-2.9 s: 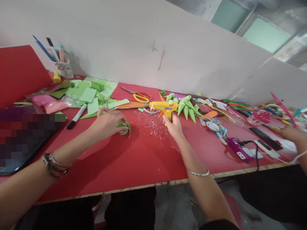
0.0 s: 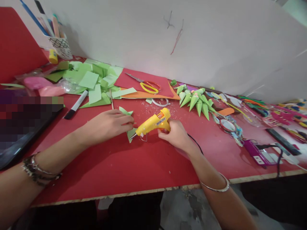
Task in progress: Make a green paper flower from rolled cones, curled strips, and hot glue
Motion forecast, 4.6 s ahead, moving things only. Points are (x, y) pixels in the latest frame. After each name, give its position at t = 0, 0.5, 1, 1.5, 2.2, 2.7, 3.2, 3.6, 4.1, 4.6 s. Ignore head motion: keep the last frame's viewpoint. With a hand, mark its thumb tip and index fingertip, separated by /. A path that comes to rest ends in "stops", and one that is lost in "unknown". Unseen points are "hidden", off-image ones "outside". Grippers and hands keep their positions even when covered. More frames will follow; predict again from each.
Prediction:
yellow hot glue gun: (155, 122) (154, 123) (155, 123) (156, 121) (156, 120) (157, 118) (157, 117) (158, 117) (171, 108) (172, 108)
curled green paper strip cluster: (131, 134) (132, 133) (131, 133) (130, 133) (131, 134) (131, 134) (131, 134) (131, 134) (129, 132) (113, 136)
left hand: (127, 126)/(132, 130) (127, 125)/(131, 128) (127, 124)/(131, 128) (126, 124)/(130, 128) (127, 125)/(130, 128) (126, 124)/(130, 128) (126, 124)/(130, 128) (126, 124)/(130, 128) (126, 126)/(128, 128) (109, 128)/(111, 130)
right hand: (160, 131)/(161, 129) (160, 132)/(161, 129) (161, 131)/(163, 129) (162, 129)/(163, 126) (162, 128)/(163, 125) (162, 126)/(163, 123) (163, 125)/(163, 122) (163, 125)/(164, 121) (170, 115)/(172, 115) (174, 115)/(174, 113)

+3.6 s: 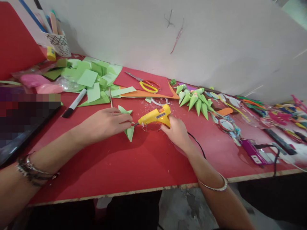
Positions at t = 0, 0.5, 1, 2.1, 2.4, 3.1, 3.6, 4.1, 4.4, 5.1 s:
yellow hot glue gun: (157, 116) (170, 107) (171, 107) (172, 111) stops
curled green paper strip cluster: (130, 133) (128, 131) (111, 134) (110, 134) (110, 134) (113, 133) (114, 134) (115, 134) stops
curled green paper strip cluster: (125, 111) (125, 111) (125, 111) (125, 111) (125, 111) (120, 115) (120, 114) (130, 114) (133, 120) (129, 128)
left hand: (125, 122)/(129, 127) (125, 125)/(127, 127) (108, 126)/(110, 129) (105, 130)/(106, 132) (103, 128)/(106, 130) (108, 129)/(110, 131) (108, 129)/(110, 131) (110, 131)/(112, 134) stops
right hand: (163, 124)/(163, 121) (169, 114)/(171, 114) (173, 115)/(174, 112) (173, 121)/(178, 111) (212, 111)/(210, 105) (124, 114)/(120, 116) (126, 117)/(120, 116) (135, 118)/(138, 122) (138, 118)/(138, 122) (133, 130)/(127, 125)

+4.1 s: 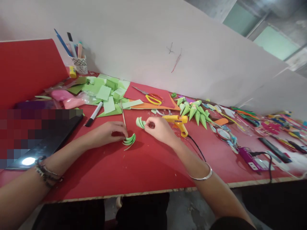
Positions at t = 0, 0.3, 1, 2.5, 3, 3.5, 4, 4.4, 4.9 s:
curled green paper strip cluster: (141, 123) (143, 129) (140, 135) (138, 133) (138, 134) (138, 135) (138, 136) stops
left hand: (126, 138)/(127, 141) (125, 137)/(126, 140) (126, 137)/(127, 140) (129, 139)/(130, 142) (129, 139)/(130, 141) (129, 138)/(130, 140) (129, 136)/(129, 139) (129, 137)/(129, 139) (128, 136)/(131, 133)
right hand: (146, 127)/(148, 130) (148, 127)/(148, 130) (144, 137)/(139, 133) (142, 136)/(145, 139) (144, 138)/(146, 141) (143, 140)/(146, 144) (143, 141)/(146, 143) (144, 141)/(148, 144) (142, 139)/(148, 144)

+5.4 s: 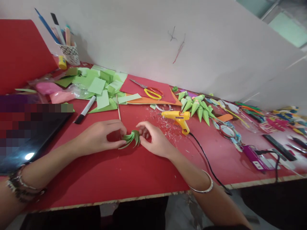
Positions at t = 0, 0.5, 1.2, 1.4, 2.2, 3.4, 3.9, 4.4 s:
left hand: (125, 142)/(125, 137) (125, 141)/(122, 139) (126, 140)/(124, 141) (126, 139)/(125, 142) (129, 141)/(128, 142) (126, 139)/(123, 142) unknown
right hand: (141, 138)/(136, 129) (140, 137)/(136, 136) (139, 140)/(140, 142) (140, 140)/(141, 143) (140, 140)/(137, 141) (140, 138)/(139, 142) (139, 140)/(137, 143) (138, 140)/(135, 136)

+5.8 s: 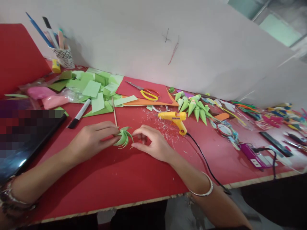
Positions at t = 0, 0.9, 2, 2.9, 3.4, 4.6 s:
curled green paper strip cluster: (122, 139) (125, 141) (126, 145) (128, 141) (130, 142) (130, 142)
curled green paper strip cluster: (128, 135) (132, 137) (130, 139) (133, 137) stops
left hand: (117, 135)/(117, 137) (120, 138)/(122, 138) (126, 157)/(132, 124) (128, 147)/(132, 127) (123, 139)/(124, 136) (124, 141)/(123, 141)
right hand: (131, 147)/(132, 137) (137, 139)/(133, 136) (135, 144)/(138, 143) (137, 141)/(141, 144) (139, 140)/(143, 145) (139, 141)/(144, 147)

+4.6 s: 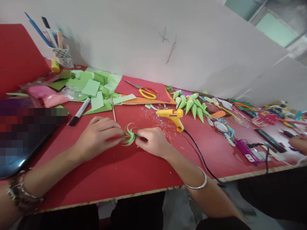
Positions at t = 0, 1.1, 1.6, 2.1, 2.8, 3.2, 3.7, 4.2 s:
left hand: (123, 137)/(122, 137) (125, 140)/(119, 143) unknown
right hand: (137, 138)/(142, 143) (132, 140)/(136, 142) (133, 139)/(137, 142) (133, 139)/(136, 143) (134, 136)/(136, 137) (135, 135)/(137, 136) (139, 131)/(138, 132) (139, 132)/(139, 135)

